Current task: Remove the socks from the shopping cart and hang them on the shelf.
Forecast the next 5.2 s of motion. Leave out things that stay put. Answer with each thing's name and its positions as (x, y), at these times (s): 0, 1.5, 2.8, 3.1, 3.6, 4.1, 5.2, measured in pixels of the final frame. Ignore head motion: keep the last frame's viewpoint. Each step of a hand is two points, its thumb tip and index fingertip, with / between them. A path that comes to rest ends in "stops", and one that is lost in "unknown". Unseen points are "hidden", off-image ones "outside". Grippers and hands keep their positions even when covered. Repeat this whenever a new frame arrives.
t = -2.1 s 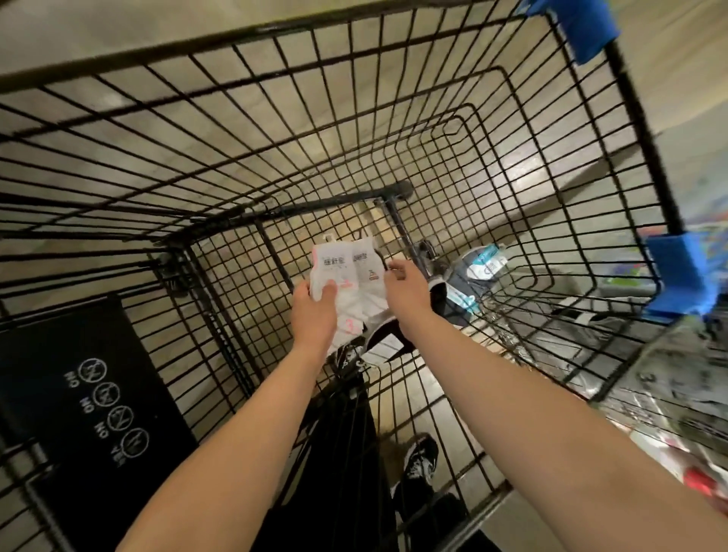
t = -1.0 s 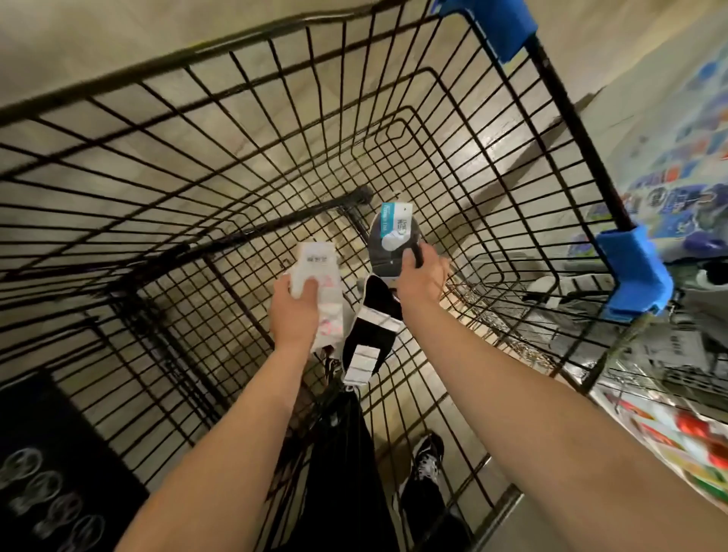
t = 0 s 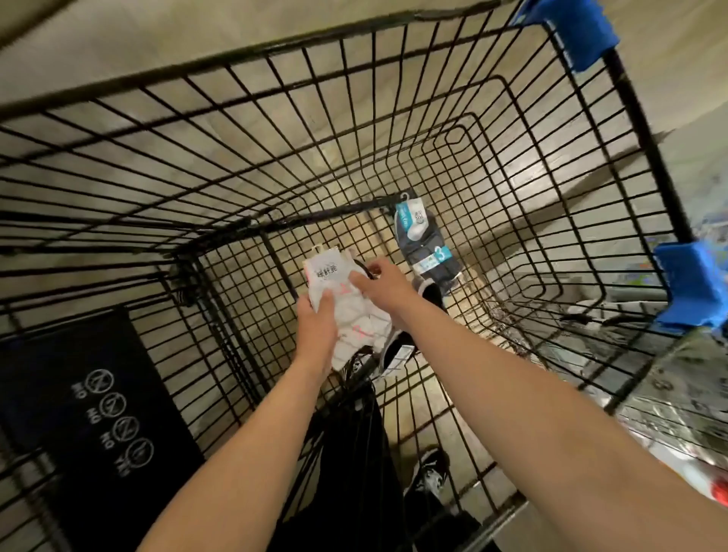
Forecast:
white sock pack with pink marks: (338, 302) outside (703, 437) (702, 444) (725, 469) (727, 437) hidden
white sock pack with grey card: (373, 318) outside (727, 458) (653, 463) (653, 463) (653, 463) hidden
left hand: (327, 292)/(324, 290) outside (710, 432)/(710, 425) (712, 443)/(688, 428) outside outside (577, 516)/(597, 513)
right hand: (351, 272)/(362, 267) outside outside outside outside outside outside

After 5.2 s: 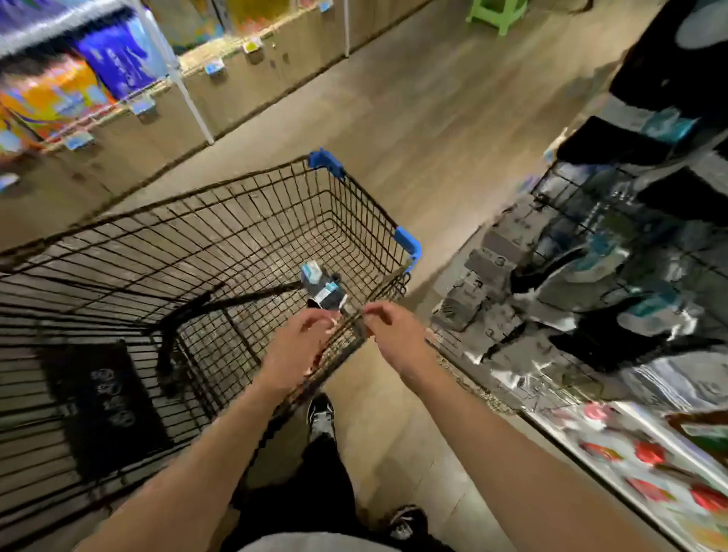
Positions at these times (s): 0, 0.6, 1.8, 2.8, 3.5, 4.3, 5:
dark grey sock pack with teal label: (323, 288) (323, 288) (323, 288) (306, 275) (418, 295) (572, 443) (567, 409)
grey and black sock pack with teal label: hidden (307, 340) (279, 286) (287, 307) (382, 267) (531, 397) (552, 386)
left hand: (325, 323)/(335, 321) (284, 322)/(290, 324) (268, 265)/(267, 273) (274, 284)/(274, 286) (389, 259)/(388, 257) (550, 405)/(539, 394) (554, 382)/(545, 383)
right hand: (366, 317)/(357, 314) (301, 308)/(301, 303) (277, 290)/(274, 270) (301, 281)/(309, 271) (431, 273)/(439, 264) (587, 438)/(583, 435) (584, 411)/(592, 406)

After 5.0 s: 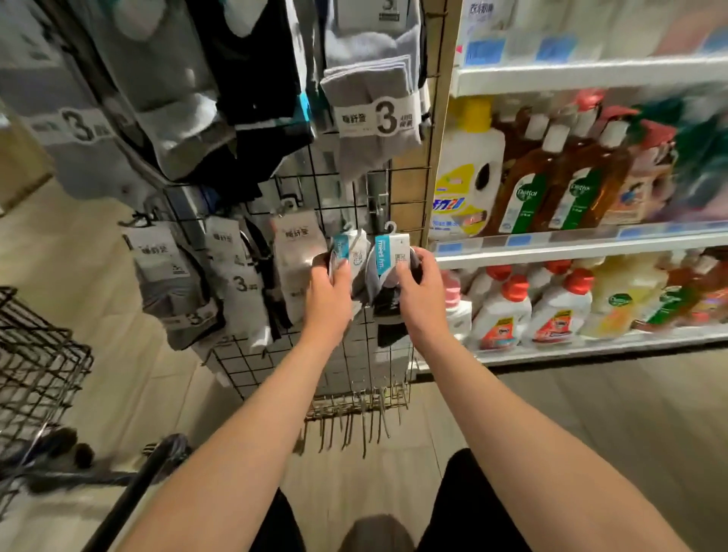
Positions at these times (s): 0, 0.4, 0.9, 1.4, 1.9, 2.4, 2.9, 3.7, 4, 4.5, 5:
dark grey sock pack with teal label: (390, 285) (390, 254) (390, 256) (391, 258) hidden hidden hidden hidden hidden hidden hidden
grey and black sock pack with teal label: (351, 273) (345, 261) (361, 265) (365, 271) (376, 282) (379, 264) (380, 258) (382, 256) (373, 257) (383, 258) (383, 258)
left hand: (342, 261)/(339, 276) (335, 248)/(336, 250) (348, 247)/(347, 262) (354, 251)/(355, 260) (372, 259)/(377, 260) (365, 240)/(358, 232) (370, 257)/(354, 232) (369, 252)/(350, 231) (366, 245)/(357, 236) (293, 269)/(279, 253) (244, 271)/(235, 250)
right hand: (399, 264)/(401, 252) (403, 237)/(405, 220) (393, 229)/(386, 216) (390, 239)/(381, 229) (387, 267)/(391, 249) (393, 235)/(393, 219) (392, 262)/(395, 229) (394, 255)/(405, 225) (380, 254)/(381, 234) (309, 260)/(312, 245) (295, 260)/(303, 235)

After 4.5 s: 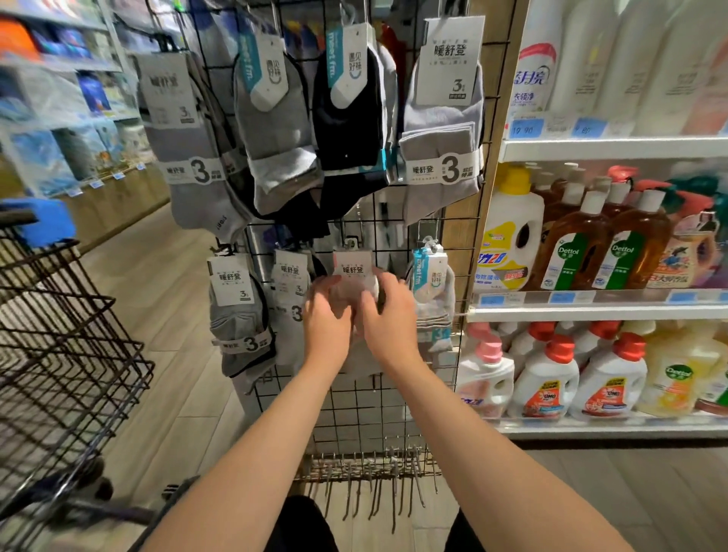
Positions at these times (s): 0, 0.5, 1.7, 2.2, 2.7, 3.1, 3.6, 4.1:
left hand: (348, 302)/(337, 288) (306, 300)/(299, 281) (313, 144)/(307, 132) (361, 125)/(336, 89) (262, 82)/(265, 75) (257, 91)/(253, 89) outside outside
right hand: (367, 292)/(370, 279) (355, 291)/(362, 270) (370, 136)/(379, 133) (388, 108)/(384, 108) (283, 63)/(299, 70) (286, 58)/(303, 80) outside outside

